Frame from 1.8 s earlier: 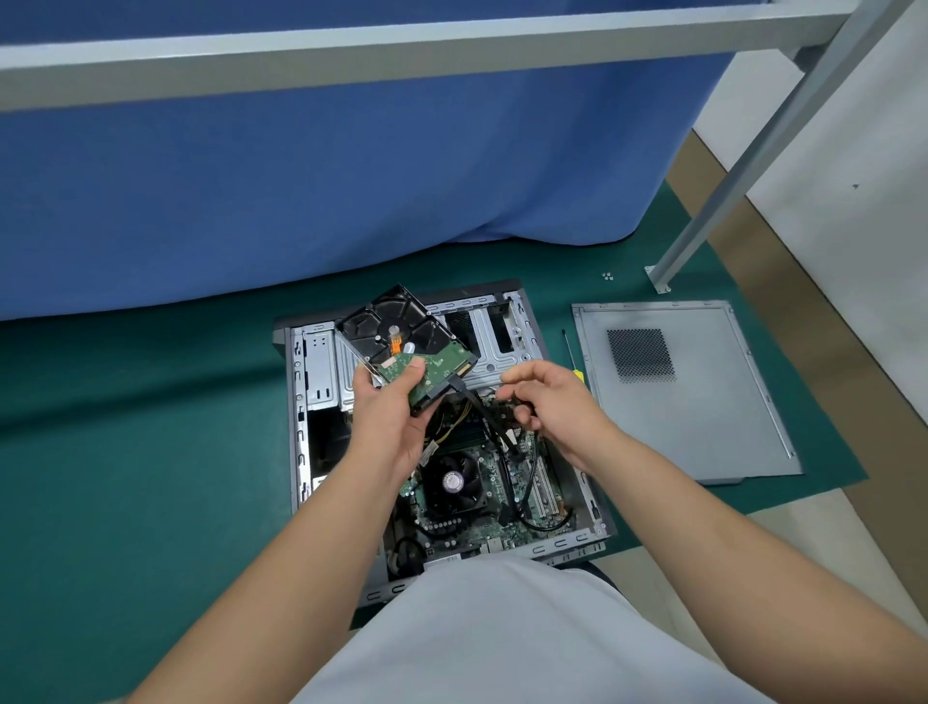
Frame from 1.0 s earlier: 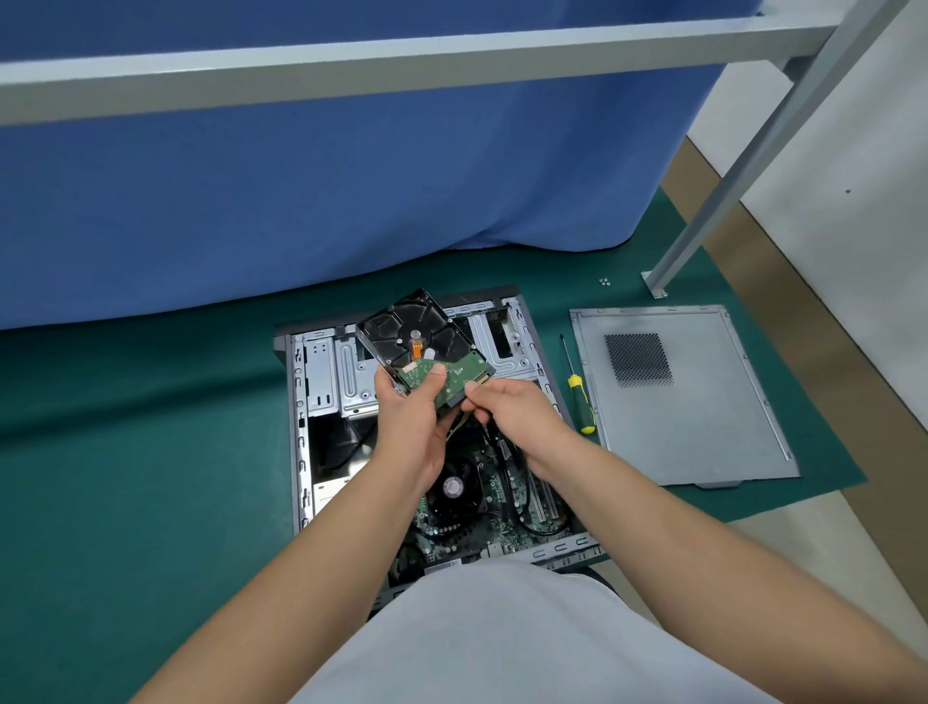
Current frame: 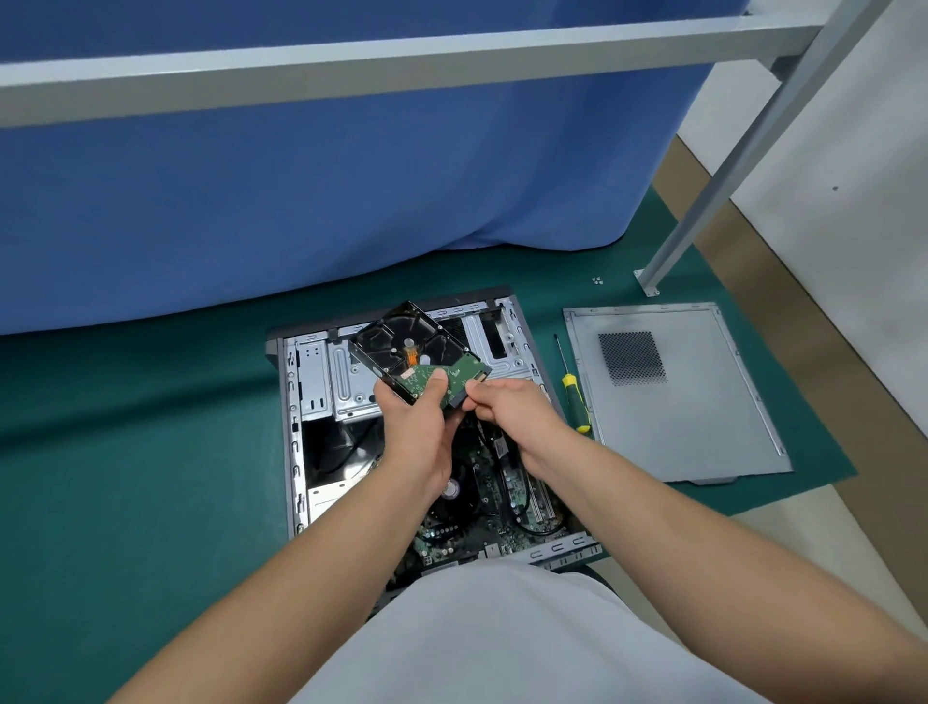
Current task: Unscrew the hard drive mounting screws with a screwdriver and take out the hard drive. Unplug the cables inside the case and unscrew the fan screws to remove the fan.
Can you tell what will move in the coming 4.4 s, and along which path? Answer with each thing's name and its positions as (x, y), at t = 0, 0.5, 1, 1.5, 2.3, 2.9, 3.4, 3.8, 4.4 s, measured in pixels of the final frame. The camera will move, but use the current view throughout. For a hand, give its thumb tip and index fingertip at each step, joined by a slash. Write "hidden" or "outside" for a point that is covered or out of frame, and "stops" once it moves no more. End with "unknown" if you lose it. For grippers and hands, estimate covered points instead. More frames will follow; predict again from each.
hard drive with blue and white label: (418, 359) (398, 356) (412, 354) (476, 351) (530, 300) (563, 263) (554, 246) (560, 240) (559, 250)
left hand: (442, 372)/(415, 367) (419, 368)/(397, 363) (415, 357)/(411, 355) (423, 349)/(435, 353) (498, 260)/(502, 282) (473, 288)/(460, 307) (468, 294)/(454, 309) (470, 293)/(455, 310) (480, 307)/(465, 291)
right hand: (465, 385)/(461, 404) (477, 404)/(467, 416) (462, 398)/(437, 340) (498, 379)/(494, 369) (520, 339)/(553, 319) (547, 272)/(569, 261) (535, 263)/(567, 243) (536, 264)/(564, 250) (537, 348)/(531, 340)

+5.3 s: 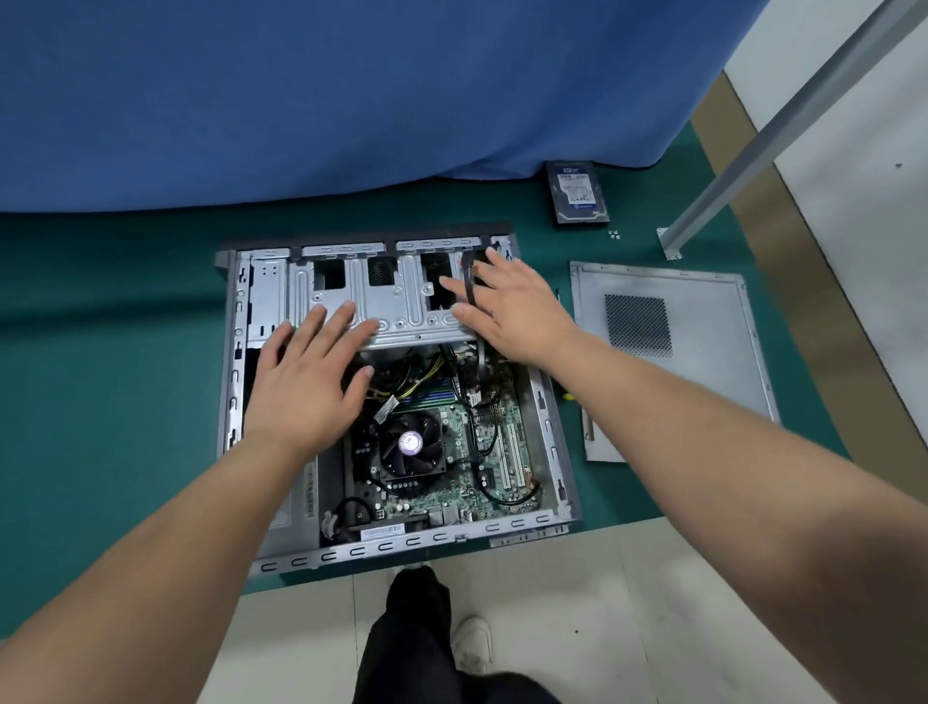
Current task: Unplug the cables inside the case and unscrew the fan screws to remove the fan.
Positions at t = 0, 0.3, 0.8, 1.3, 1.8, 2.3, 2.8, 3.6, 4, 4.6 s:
black SATA data cable with white tag: (478, 348) (480, 361) (493, 394) (493, 394) (493, 394) (493, 394) (493, 394) (483, 369) (473, 350) (478, 345)
black drive power cable: hidden hidden hidden hidden (445, 484) (275, 216) (120, 291) (185, 346) stops
left hand: (363, 365)/(364, 318) (359, 363)/(363, 316) (354, 362)/(362, 317) (353, 365)/(363, 319) (375, 385)/(396, 373) (279, 280)/(311, 283) (142, 305)/(148, 299) (355, 352)/(357, 314) (377, 366)/(379, 325) (373, 368)/(378, 324)
right hand: (459, 305)/(448, 280) (459, 320)/(462, 289) (505, 428)/(519, 428) (512, 465)/(518, 463) (507, 457)/(519, 467) (424, 309)/(418, 204) (494, 402)/(533, 343) (468, 359)/(476, 362) (456, 311)/(466, 318) (464, 286)/(462, 277)

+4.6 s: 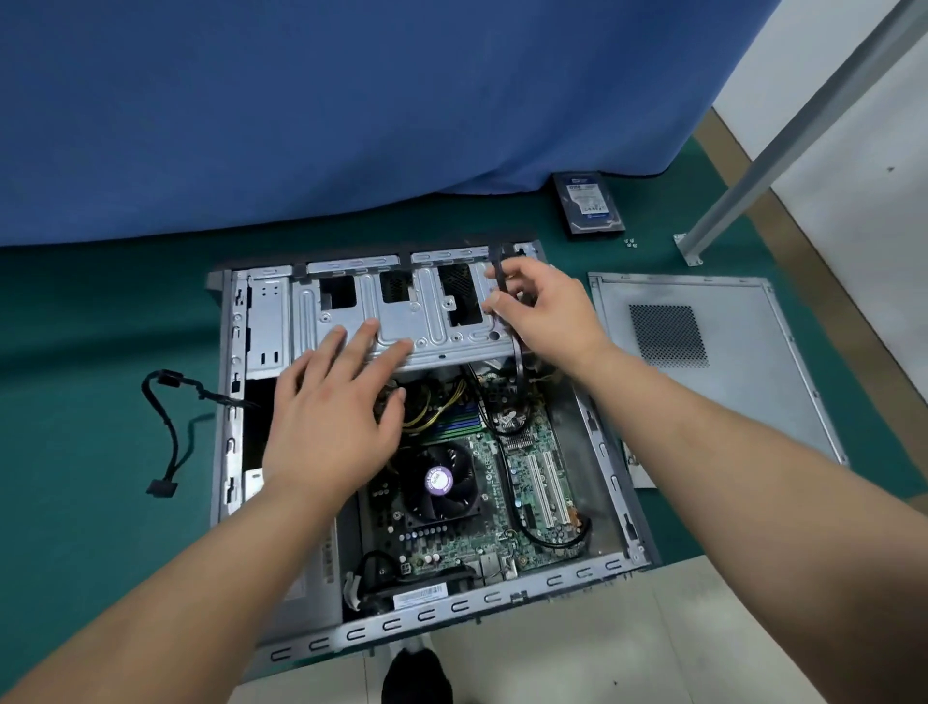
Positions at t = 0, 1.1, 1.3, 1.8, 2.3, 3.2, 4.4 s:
black SATA data cable with white tag: (518, 356) (511, 368) (514, 376) (516, 379) (514, 372) (516, 380) (534, 360)
left hand: (395, 390)/(397, 340) (507, 445)/(505, 401) (526, 420)/(493, 401) (508, 403)/(508, 387) (508, 395)/(504, 371) (513, 418)/(506, 401) (502, 410)/(495, 406)
right hand: (492, 292)/(488, 282) (476, 295)/(477, 303) (476, 297)/(479, 306) (475, 298)/(480, 307) (472, 302)/(475, 311) (471, 300)/(474, 309) (485, 291)/(471, 316)

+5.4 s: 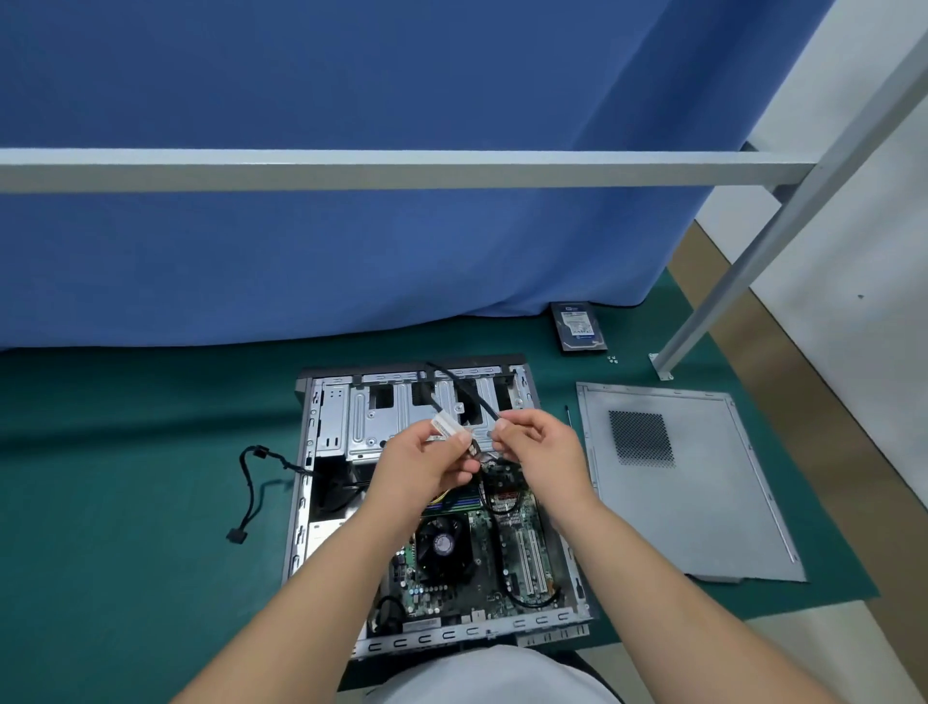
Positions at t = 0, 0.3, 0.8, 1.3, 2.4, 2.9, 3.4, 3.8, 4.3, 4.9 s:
black SATA data cable with white tag: (452, 401) (432, 410) (429, 413) (428, 424) (451, 422) (504, 379) (542, 342) (542, 321) (533, 323) (533, 323)
left hand: (465, 437)/(466, 440) (462, 437)/(463, 447) (464, 436)/(455, 445) (419, 392)/(422, 404) (444, 380)/(443, 393) (498, 339)/(495, 355) (460, 343)/(444, 365) (454, 349)/(442, 367) (454, 349)/(442, 369) (472, 355)/(459, 366)
right hand: (497, 426)/(498, 419) (484, 435)/(471, 425) (470, 443)/(469, 435) (471, 452)/(462, 441) (481, 454)/(476, 457) (522, 410)/(522, 416) (553, 371)/(554, 373) (556, 343)/(557, 341) (550, 348)/(555, 346) (526, 429)/(541, 397)

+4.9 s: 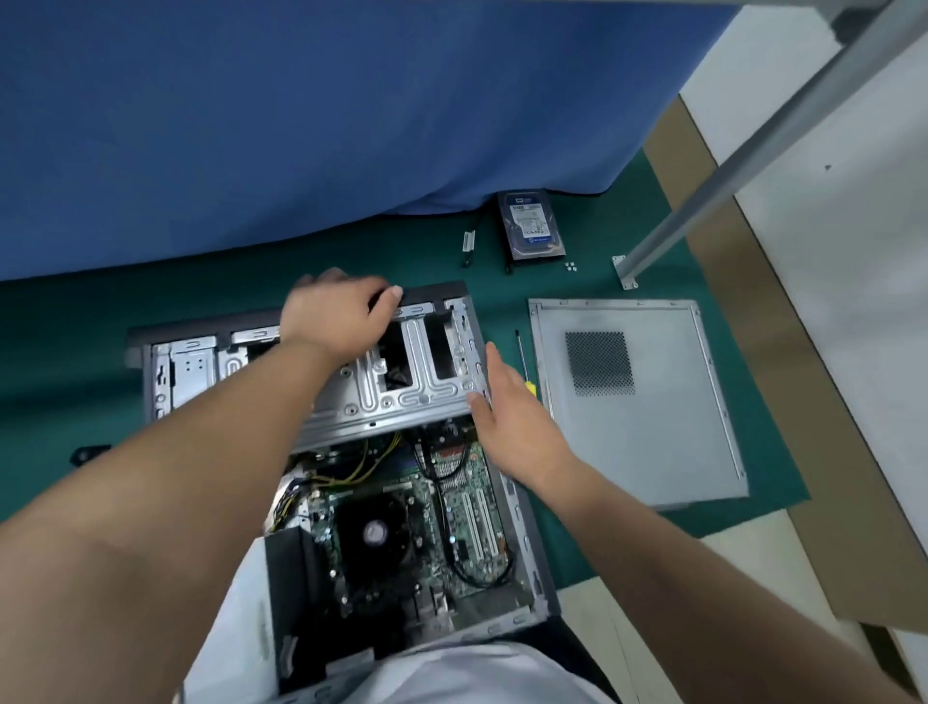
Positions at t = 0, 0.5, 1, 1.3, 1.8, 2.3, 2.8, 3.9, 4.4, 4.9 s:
yellow and green screwdriver: (529, 386) (529, 386) (524, 389) (529, 370) (452, 474) (459, 476) (453, 491) (408, 525) (400, 530) (403, 522)
left hand: (393, 289)/(378, 301) (354, 397)/(356, 345) (349, 392)/(352, 344) (351, 395)/(355, 347) (360, 457)/(376, 430) (367, 554)/(377, 516) (365, 555)/(387, 517) (371, 570)/(390, 515) stops
right hand: (470, 391)/(488, 343) (510, 401)/(508, 391) (527, 431)/(515, 405) (533, 405)/(520, 384) (504, 482)/(481, 474) (474, 456)/(485, 436) (465, 478)/(471, 456) (382, 506)/(404, 469) (391, 529)/(384, 480) (380, 504)/(408, 453)

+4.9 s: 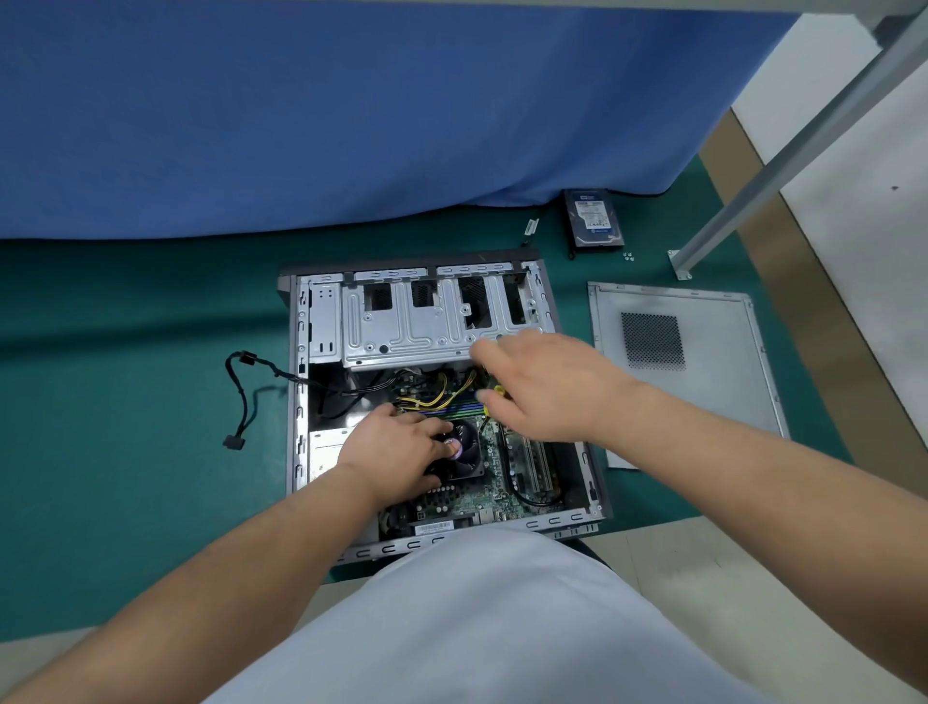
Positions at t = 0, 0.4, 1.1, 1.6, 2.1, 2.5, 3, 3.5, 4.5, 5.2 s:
yellow and green screwdriver: (489, 408) (490, 406) (489, 410) (489, 413) (493, 413) (494, 413) (496, 411) (490, 419) (525, 426) (514, 440)
right hand: (475, 383)/(496, 355) (476, 379)/(497, 352) (489, 402)/(485, 381) (498, 403)/(491, 396) (512, 402)/(495, 402) (495, 401)/(483, 392) (496, 394)/(495, 382) (519, 405)/(493, 406) (535, 407)/(543, 366) (519, 437)/(513, 410)

